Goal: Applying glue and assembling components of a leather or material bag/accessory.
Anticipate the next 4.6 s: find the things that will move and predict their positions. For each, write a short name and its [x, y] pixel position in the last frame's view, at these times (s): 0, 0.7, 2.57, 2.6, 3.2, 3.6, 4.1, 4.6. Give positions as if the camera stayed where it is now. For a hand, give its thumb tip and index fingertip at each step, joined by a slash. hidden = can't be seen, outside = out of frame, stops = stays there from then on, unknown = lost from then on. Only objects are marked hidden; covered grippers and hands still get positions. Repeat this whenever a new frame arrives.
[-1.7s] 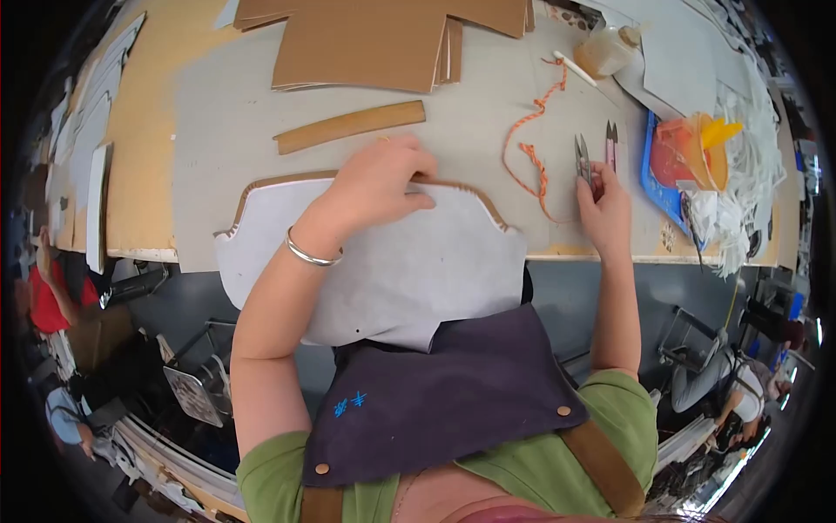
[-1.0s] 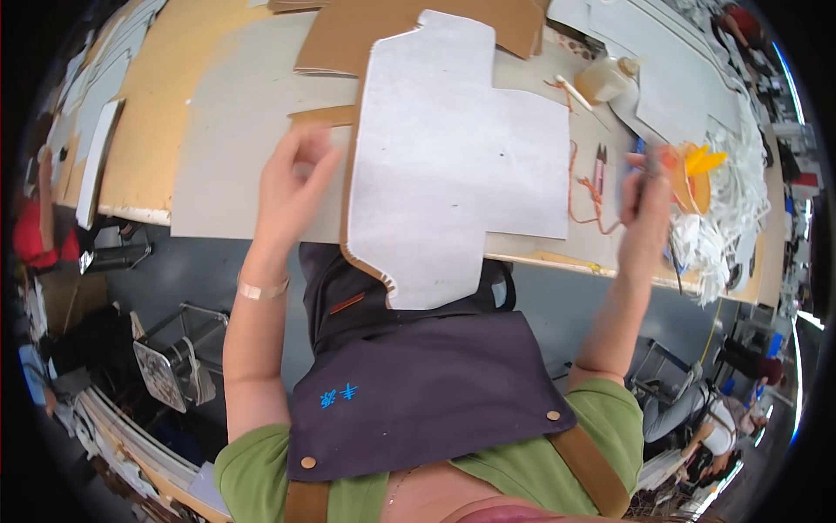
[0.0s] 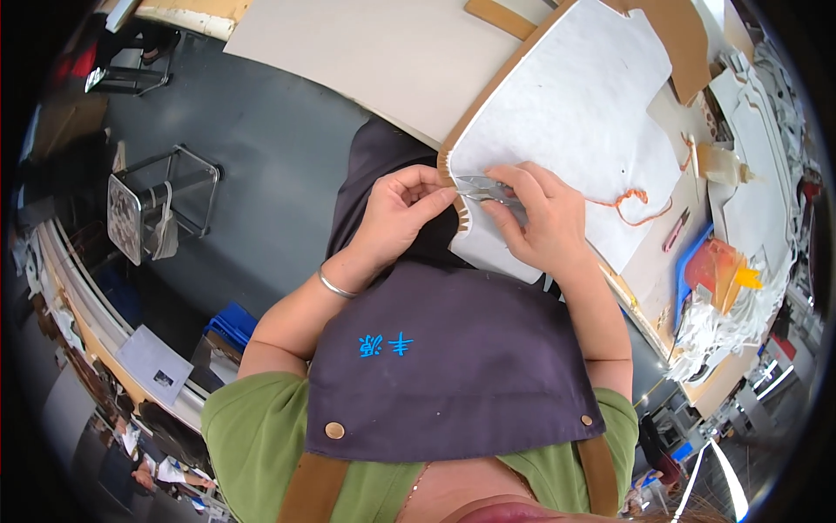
metal snips with orange cord: [489, 190] [480, 185] [477, 181] [477, 181] [473, 182] [482, 178] [473, 176] [471, 178]
right hand: [490, 201]/[496, 178] [480, 192]/[490, 177] [475, 188]/[481, 169] [475, 188]/[480, 169] [470, 187]/[477, 172] [478, 185]/[488, 165] [472, 184]/[478, 165] [469, 186]/[475, 167]

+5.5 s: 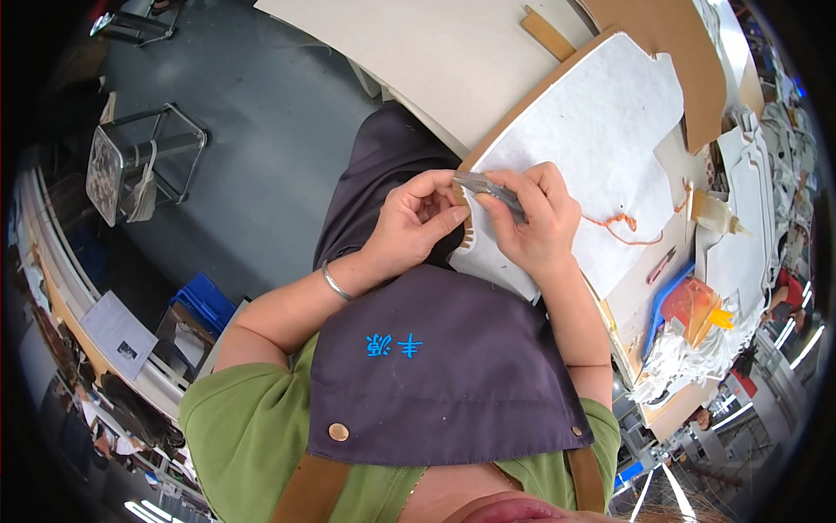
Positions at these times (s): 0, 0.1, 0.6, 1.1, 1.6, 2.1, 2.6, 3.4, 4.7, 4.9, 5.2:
brown leather panel with white lining: [590, 148] [589, 148] [590, 147] [589, 146] [589, 146] [591, 146] [590, 144] [597, 200] [576, 242] [573, 239] [569, 238]
metal snips with orange cord: [490, 188] [489, 188] [508, 187] [494, 188] [491, 187] [501, 188] [521, 188] [710, 193] [538, 203] [530, 205] [521, 199]
left hand: [464, 213]/[471, 186] [463, 214]/[471, 187] [466, 214]/[471, 184] [462, 213]/[468, 180] [462, 215]/[470, 183] [466, 215]/[472, 178] [458, 163]/[462, 170] [507, 297]/[507, 284] [498, 205]/[497, 203] [490, 205]/[491, 199] [488, 206]/[492, 196]
right hand: [484, 194]/[497, 179] [483, 195]/[496, 179] [494, 188]/[509, 173] [489, 194]/[502, 179] [484, 192]/[497, 177] [493, 195]/[508, 178] [504, 192]/[522, 174] [701, 204]/[707, 183] [525, 211]/[540, 193] [522, 213]/[537, 194] [514, 210]/[528, 191]

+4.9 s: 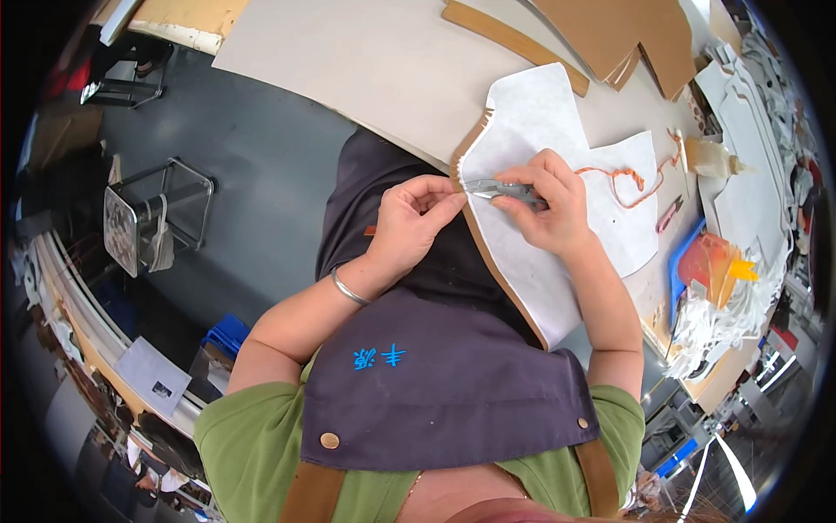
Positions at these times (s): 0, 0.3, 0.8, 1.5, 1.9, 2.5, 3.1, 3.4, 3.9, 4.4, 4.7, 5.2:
metal snips with orange cord: [502, 190] [491, 186] [488, 184] [493, 183] [492, 180] [488, 180] [484, 182] [501, 171] [490, 178] [486, 178] [507, 168] [486, 174]
right hand: [496, 199]/[505, 177] [488, 198]/[494, 176] [482, 195]/[489, 174] [487, 190]/[496, 170] [486, 190]/[493, 169] [479, 190]/[487, 170] [479, 190]/[486, 172] [489, 182]/[498, 164] [488, 186]/[495, 166] [482, 186]/[490, 165] [494, 176]/[504, 155] [481, 184]/[490, 164]

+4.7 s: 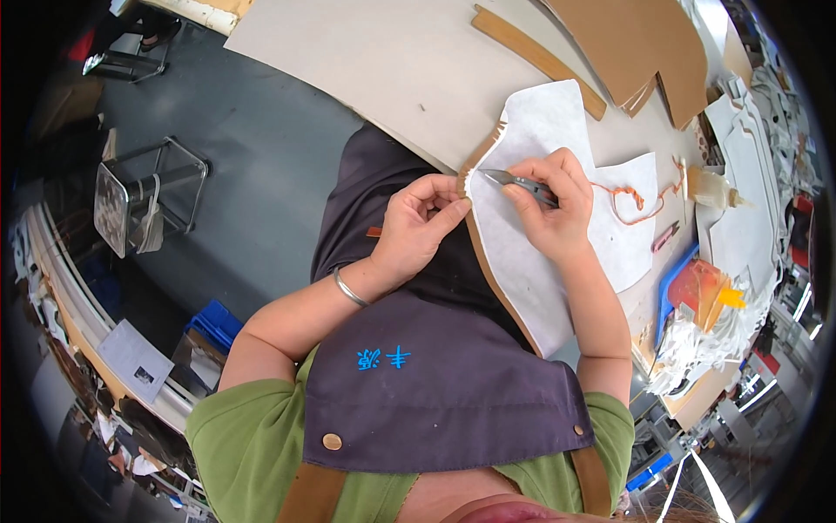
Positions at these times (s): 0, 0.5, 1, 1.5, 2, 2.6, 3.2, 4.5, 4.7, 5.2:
brown leather panel with white lining: [555, 226] [554, 225] [555, 226] [554, 225] [554, 225] [553, 225] [552, 225] [153, 251] [460, 150] [443, 120]
metal snips with orange cord: [517, 183] [496, 186] [492, 188] [498, 186] [496, 185] [504, 183] [496, 185] [662, 163] stops
flat bamboo folding stick: [542, 58] [542, 58] [542, 58] [542, 58] [542, 58] [542, 58] [542, 58] [543, 64] [554, 60] [688, 222]
right hand: [504, 189]/[517, 170] [490, 196]/[502, 177] [487, 195]/[496, 178] [493, 193]/[504, 178] [490, 192]/[500, 178] [489, 191]/[501, 174] [487, 191]/[501, 178] [537, 68]/[550, 51] [544, 85]/[555, 71] [684, 196]/[662, 201]

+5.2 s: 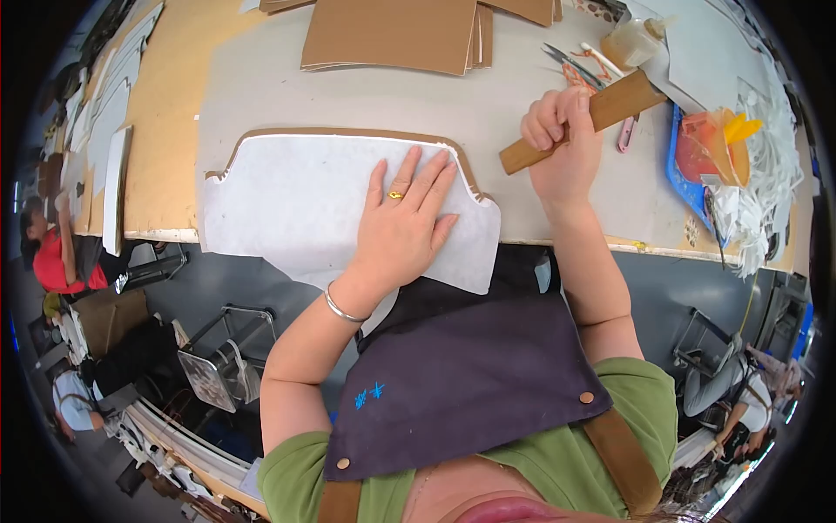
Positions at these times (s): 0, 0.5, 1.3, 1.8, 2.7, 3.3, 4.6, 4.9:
flat bamboo folding stick: [584, 120] [527, 109] [512, 79] [493, 50] [514, 99] [544, 104] [482, 83] [489, 78]
right hand: [579, 91]/[565, 117] [522, 87]/[514, 130] [511, 66]/[511, 112] [471, 58]/[477, 104] [522, 87]/[513, 131] [529, 93]/[518, 134] [441, 90]/[460, 125] [465, 80]/[478, 120]

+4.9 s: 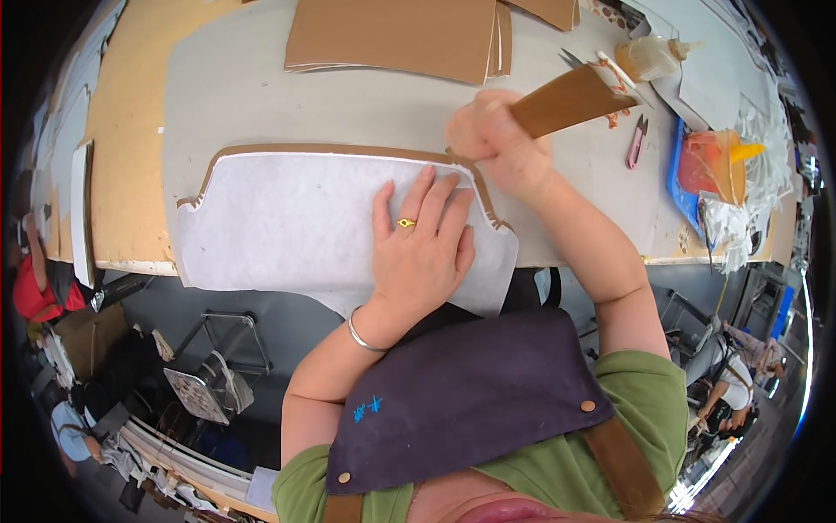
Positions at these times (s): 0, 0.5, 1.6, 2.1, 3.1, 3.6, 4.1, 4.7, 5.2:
brown leather panel with white lining: [346, 225] [351, 244] [421, 257] [419, 256] [416, 252] stops
flat bamboo folding stick: [542, 112] [385, 146] [533, 85] [510, 87] [493, 62] [562, 106] [535, 98] [557, 150] [508, 105]
left hand: [460, 229]/[462, 195] [490, 264]/[498, 236] [453, 222]/[457, 189] unknown
right hand: [501, 102]/[503, 143] [387, 169]/[414, 152] [514, 46]/[522, 107] [479, 61]/[495, 116] [407, 79]/[442, 122] [552, 71]/[535, 124] [507, 69]/[500, 123] [556, 119]/[531, 160] [480, 84]/[480, 130]

